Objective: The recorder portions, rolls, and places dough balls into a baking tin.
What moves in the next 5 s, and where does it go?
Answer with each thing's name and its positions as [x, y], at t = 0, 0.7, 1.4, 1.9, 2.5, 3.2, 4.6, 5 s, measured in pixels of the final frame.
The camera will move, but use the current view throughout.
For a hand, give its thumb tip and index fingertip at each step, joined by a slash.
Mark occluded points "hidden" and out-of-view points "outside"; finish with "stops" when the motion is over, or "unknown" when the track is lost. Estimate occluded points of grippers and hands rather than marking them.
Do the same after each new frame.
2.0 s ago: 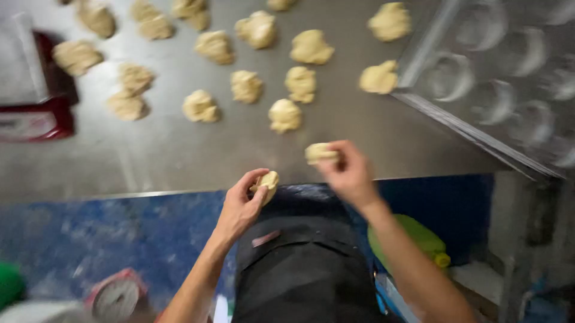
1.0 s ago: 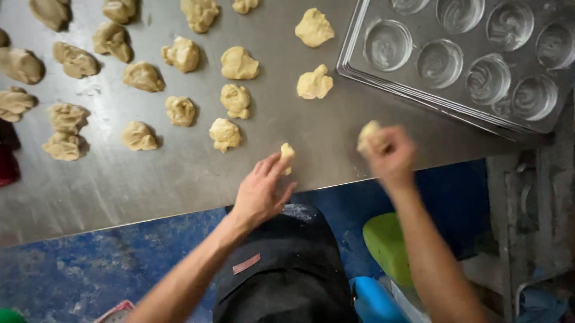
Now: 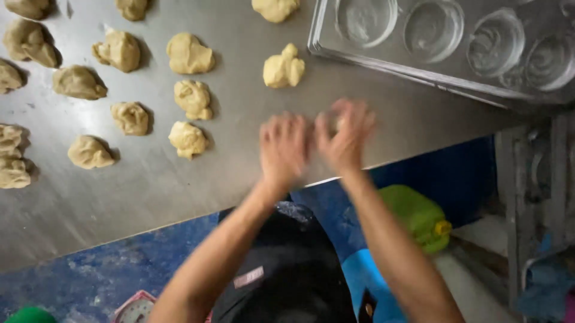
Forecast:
dough piece: hidden hidden hidden hidden [259, 145] hidden [372, 8] [372, 8]
dough piece: [340, 124] [365, 121] hidden hidden [372, 137] [363, 139] [435, 19] [435, 25]
dough piece: [283, 69] [283, 69] [283, 69] [283, 69] [283, 69] [283, 69] [297, 46] [269, 93]
dough piece: [275, 8] [275, 8] [275, 8] [275, 8] [275, 8] [275, 8] [275, 8] outside
left hand: [306, 140]/[297, 121] [297, 136]/[287, 120] [291, 122]/[282, 111] [303, 134]/[301, 112] [277, 134]/[270, 120] [262, 135]/[261, 124] [297, 44]/[281, 12] [269, 97]/[264, 85]
right hand: [324, 124]/[340, 113] [345, 116]/[356, 114] [369, 100]/[374, 105] [332, 117]/[341, 114] [355, 120]/[363, 117] [347, 139]/[353, 129] [442, 26]/outside outside

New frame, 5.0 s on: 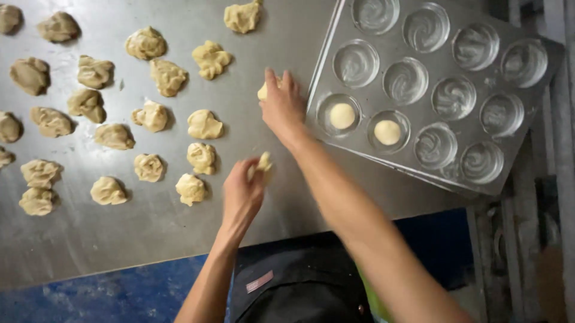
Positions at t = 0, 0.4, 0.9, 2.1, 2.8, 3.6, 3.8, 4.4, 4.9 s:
dough piece: [262, 166] [262, 198] hidden hidden hidden hidden hidden [292, 152] [365, 68]
dough piece: [268, 91] [332, 197] hidden hidden [330, 181] [347, 188] [351, 190] [370, 180] [409, 84]
left hand: [261, 169]/[259, 159] [270, 200]/[257, 175] [295, 180]/[292, 162] [297, 196]/[300, 176] [297, 171]/[296, 153] [290, 191]/[294, 176] [279, 168]/[277, 155] [300, 157]/[299, 141] [377, 81]/[388, 26]
right hand: [265, 101]/[267, 75] [329, 204]/[345, 193] [311, 166]/[327, 161] [311, 188]/[315, 183] [320, 170]/[327, 169] [319, 196]/[322, 187] [343, 181]/[349, 178] [364, 185]/[376, 170] [416, 96]/[436, 53]

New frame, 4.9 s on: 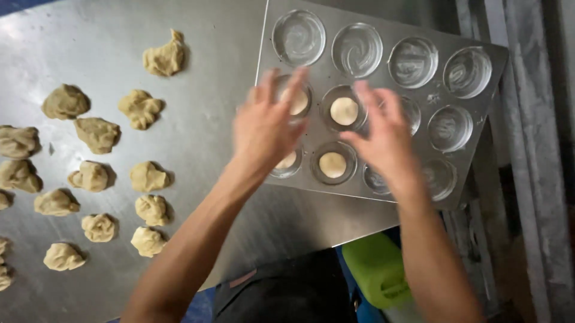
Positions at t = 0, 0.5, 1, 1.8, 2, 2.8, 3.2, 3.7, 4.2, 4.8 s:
dough piece: [148, 241] [144, 238] [182, 279] [213, 233] [220, 223] hidden hidden hidden hidden hidden
dough piece: [149, 177] [149, 177] [207, 218] [300, 212] [318, 211] [310, 218] [308, 214] hidden hidden [316, 212]
left hand: [303, 125]/[300, 69] [157, 245]/[108, 245] [173, 302]/[162, 288] [251, 249]/[251, 230] [225, 228]/[215, 211] [228, 218]/[220, 205] [236, 210]/[229, 198] [253, 207]/[249, 197] [247, 235]/[246, 220] [229, 201]/[225, 192]
right hand: [348, 132]/[359, 88] [177, 202]/[169, 178] [200, 236]/[204, 222] [260, 237]/[264, 225] [304, 206]/[312, 200] [310, 206]/[317, 208] [309, 204]/[318, 202] [282, 205]/[289, 205] [278, 228]/[285, 222] [301, 209]/[308, 207]

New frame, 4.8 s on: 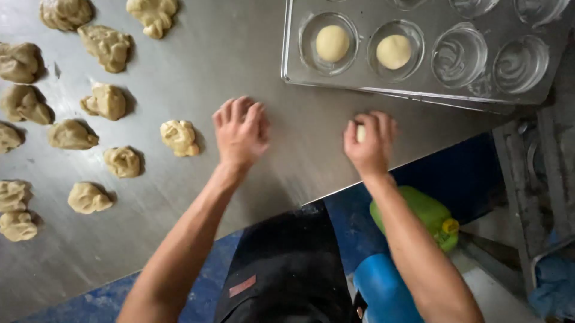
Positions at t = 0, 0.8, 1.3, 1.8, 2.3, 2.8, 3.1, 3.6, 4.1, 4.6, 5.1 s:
dough piece: outside outside outside outside [336, 141] [336, 143] [335, 144] [335, 146] [358, 126] outside outside
dough piece: hidden [260, 138] outside outside stops
dough piece: [361, 134] [354, 142] outside outside stops
left hand: [263, 122]/[260, 107] [267, 144]/[265, 129] outside outside [176, 180]/[158, 170] [247, 188]/[240, 172] [249, 186]/[244, 169] [250, 185]/[245, 168] [252, 184]/[247, 165] stops
right hand: [346, 128]/[354, 123] [357, 141]/[358, 123] outside outside [329, 142]/[335, 125] [292, 144]/[301, 142] [323, 122]/[329, 122] [317, 150]/[326, 133] [353, 131]/[362, 111] outside [471, 24]/[465, 11]

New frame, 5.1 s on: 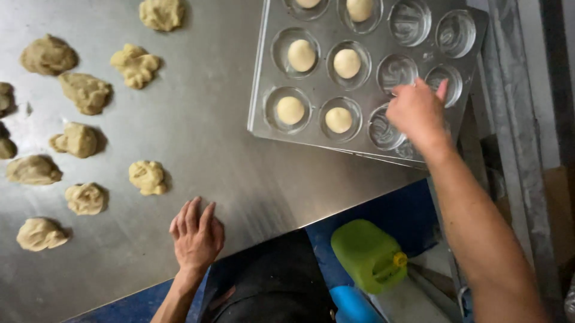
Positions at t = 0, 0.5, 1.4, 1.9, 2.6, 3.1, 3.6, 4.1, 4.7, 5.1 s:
dough piece: [85, 198] [85, 198] [199, 222] [205, 218] [213, 213] [216, 213] [219, 212] [222, 212] [219, 195] [219, 195]
dough piece: [147, 177] [147, 177] [291, 198] [302, 199] [317, 200] [311, 199] [304, 199] [298, 198] [317, 184] [315, 185]
left hand: [213, 219]/[210, 202] [132, 201]/[164, 175] [206, 226]/[207, 214] [225, 202]/[210, 183] [221, 213]/[208, 203] [236, 183]/[225, 168] [252, 194]/[244, 178] [238, 218]/[236, 203] [231, 194]/[225, 185] [227, 187]/[223, 177]
right hand: [397, 102]/[394, 91] [182, 261]/[167, 238] [279, 199]/[288, 190] [279, 177]/[292, 167] [307, 192]/[316, 188] [295, 174]/[300, 171] [273, 187]/[278, 186] [289, 209]/[290, 206] [301, 180]/[308, 179] [300, 175]/[308, 171]

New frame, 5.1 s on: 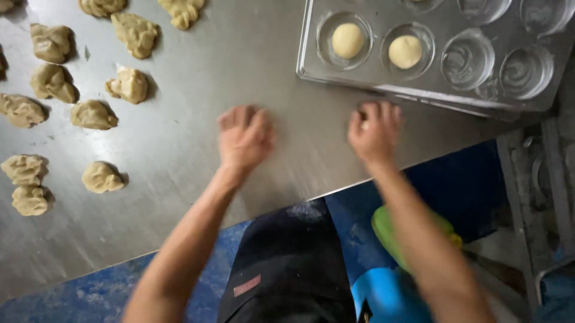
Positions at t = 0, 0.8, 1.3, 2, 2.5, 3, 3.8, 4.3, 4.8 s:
dough piece: [261, 140] [261, 139] [261, 135] [261, 128] [261, 133] [289, 137] [471, 60] stops
dough piece: [365, 131] [361, 132] [363, 129] [364, 126] [352, 137] [361, 146] outside stops
dough piece: [93, 115] [93, 115] [93, 115] [93, 115] [93, 115] [93, 115] [93, 115] [78, 106] [236, 183]
dough piece: [128, 85] [128, 85] [128, 85] [128, 85] [128, 85] [128, 85] [128, 85] [121, 78] [312, 176]
left hand: [270, 128]/[265, 117] [267, 131]/[264, 122] [287, 121]/[283, 104] [269, 125]/[268, 115] [259, 165]/[237, 144] [294, 142]/[298, 134] [436, 95]/[448, 47] [109, 113]/[77, 97] [233, 186]/[225, 164]
right hand: [348, 121]/[358, 115] [355, 119]/[360, 121] [321, 116]/[331, 112] [348, 125]/[359, 116] [340, 131]/[349, 122] [358, 144]/[366, 129] outside [125, 84]/[106, 59] [299, 165]/[308, 156]

